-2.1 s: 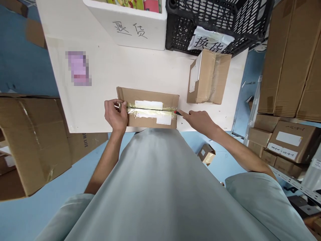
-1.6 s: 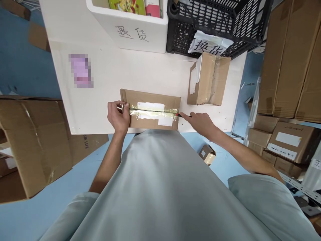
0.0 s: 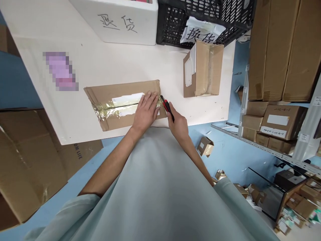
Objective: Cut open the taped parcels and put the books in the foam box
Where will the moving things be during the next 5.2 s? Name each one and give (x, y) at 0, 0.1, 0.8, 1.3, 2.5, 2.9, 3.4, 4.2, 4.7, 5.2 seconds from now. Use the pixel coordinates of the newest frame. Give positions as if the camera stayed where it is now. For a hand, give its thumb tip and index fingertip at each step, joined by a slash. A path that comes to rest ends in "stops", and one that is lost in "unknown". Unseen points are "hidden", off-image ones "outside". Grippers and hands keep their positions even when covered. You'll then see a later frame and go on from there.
taped cardboard parcel: (128, 105) (127, 106) (128, 106) (129, 104) (130, 106) (132, 106) (135, 103) (135, 102) (134, 103) (136, 105)
red and black utility knife: (168, 108) (167, 108) (165, 108) (164, 108) (180, 108) (176, 107) (172, 113) (107, 115) (106, 119) (110, 125)
left hand: (160, 107)/(161, 96) (160, 107)/(161, 96) (160, 107)/(161, 97) (160, 107)/(161, 103) (157, 110)/(158, 107) (150, 113)/(153, 100) (91, 91)/(89, 82) (103, 97)/(101, 87) (100, 97)/(101, 88) (102, 99)/(102, 91)
right hand: (169, 113)/(168, 102) (168, 112)/(168, 101) (165, 116)/(166, 102) (167, 121)/(165, 107) (179, 111)/(177, 108) (174, 109)/(173, 107) (171, 113)/(172, 110) (106, 121)/(109, 107) (105, 138)/(106, 118) (109, 140)/(112, 122)

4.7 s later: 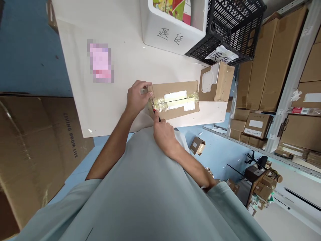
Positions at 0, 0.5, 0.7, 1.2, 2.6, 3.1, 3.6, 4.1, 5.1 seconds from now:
taped cardboard parcel: (174, 100) (176, 102) (176, 102) (183, 100) (174, 100) (196, 96) (197, 98) (184, 103) (180, 107)
red and black utility knife: (155, 111) (158, 117) (161, 119) (203, 109) (190, 108) (205, 109) (223, 93) (204, 112) (200, 111)
left hand: (151, 93)/(152, 85) (154, 94)/(152, 88) (153, 94)/(150, 87) (184, 99)/(180, 98) (196, 82)/(192, 88) (224, 89)/(214, 94) (180, 97)/(178, 103) (175, 86)/(174, 92) (190, 79)/(189, 79)
right hand: (155, 128)/(153, 110) (158, 129)/(157, 114) (171, 129)/(162, 115) (205, 113)/(202, 104) (188, 102)/(186, 104) (205, 109)/(202, 113) (221, 97)/(217, 93) (203, 112)/(200, 114) (197, 115)/(196, 116)

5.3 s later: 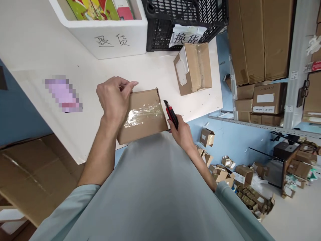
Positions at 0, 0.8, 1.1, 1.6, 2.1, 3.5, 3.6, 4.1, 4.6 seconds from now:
taped cardboard parcel: (142, 116) (136, 114) (135, 114) (136, 117) (138, 115) (155, 110) (156, 109) (150, 114) (145, 114)
red and black utility knife: (171, 114) (165, 115) (163, 112) (165, 123) (178, 112) (184, 103) (184, 103) (176, 102) (136, 120)
left hand: (135, 78)/(131, 87) (154, 100)/(157, 102) (154, 103)/(158, 103) (152, 102)/(157, 102) (149, 102)/(154, 94) (132, 119)/(127, 109) (132, 117)/(129, 108) (126, 122)/(123, 114) (128, 125)/(125, 114)
right hand: (169, 121)/(169, 119) (167, 127)/(168, 108) (164, 128)/(165, 105) (169, 142)/(170, 121) (179, 117)/(180, 104) unknown

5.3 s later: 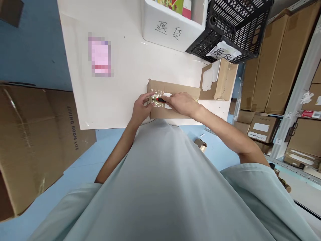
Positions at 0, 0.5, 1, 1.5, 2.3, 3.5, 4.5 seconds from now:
taped cardboard parcel: (173, 100) (174, 100) (169, 100) (181, 99) (175, 99) (171, 99) (175, 99)
red and black utility knife: (162, 100) (198, 103) (199, 105) (203, 109) (197, 104) (197, 109) (198, 109)
left hand: (155, 104)/(154, 94) (156, 102)/(152, 93) (155, 99)/(147, 91) (199, 104)/(199, 93) (199, 103)/(198, 93) (192, 103)/(196, 93) (194, 105)/(197, 94)
right hand: (167, 102)/(163, 99) (200, 106)/(197, 104) (204, 108)/(198, 105) (206, 113)/(203, 105) (200, 112)/(199, 101) (198, 116)/(197, 104) (199, 114)/(199, 101)

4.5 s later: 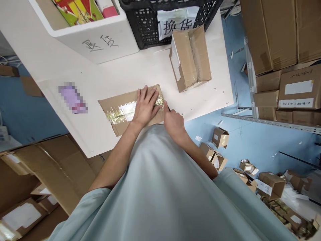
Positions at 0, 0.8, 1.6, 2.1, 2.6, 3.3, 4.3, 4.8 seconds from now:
taped cardboard parcel: (133, 110) (132, 110) (136, 111) (137, 111) (137, 111) (137, 113) (129, 97) (132, 99)
red and black utility knife: (168, 108) (167, 107) (177, 106) (176, 103) (180, 109) stops
left hand: (162, 106)/(161, 92) (162, 101)/(159, 89) (158, 100)/(158, 91) (111, 127)/(103, 118) (119, 129)/(113, 123) (114, 136)/(114, 134) (136, 126)/(143, 124) (153, 133)/(148, 118)
right hand: (169, 115)/(165, 100) (170, 117)/(167, 103) (180, 116)/(177, 103) (172, 104)/(174, 94) (154, 99)/(153, 89) (149, 79)/(161, 87) (150, 53)/(156, 66) (159, 75)/(162, 73)

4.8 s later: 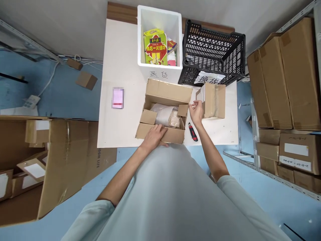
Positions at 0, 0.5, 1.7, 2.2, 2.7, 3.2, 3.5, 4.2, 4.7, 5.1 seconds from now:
tan book with colorful cover design: (174, 118) (174, 118) (173, 119) (173, 120) (176, 115) (182, 107) (200, 96) (175, 99) (175, 104) (174, 109)
white wrapping sheet: (162, 114) (162, 114) (161, 111) (162, 110) (166, 112) (174, 116) (167, 127) stops
left hand: (168, 144)/(168, 130) (168, 129)/(175, 126) (171, 115)/(173, 113) (175, 120)/(173, 121) unknown
right hand: (189, 104)/(191, 103) (177, 137)/(174, 131) (175, 135)/(175, 133) (175, 134)/(175, 132) (177, 125)/(178, 123) (191, 111)/(188, 108) (217, 108)/(215, 105) (173, 123)/(177, 110) (183, 115)/(181, 112) (184, 121)/(181, 114)

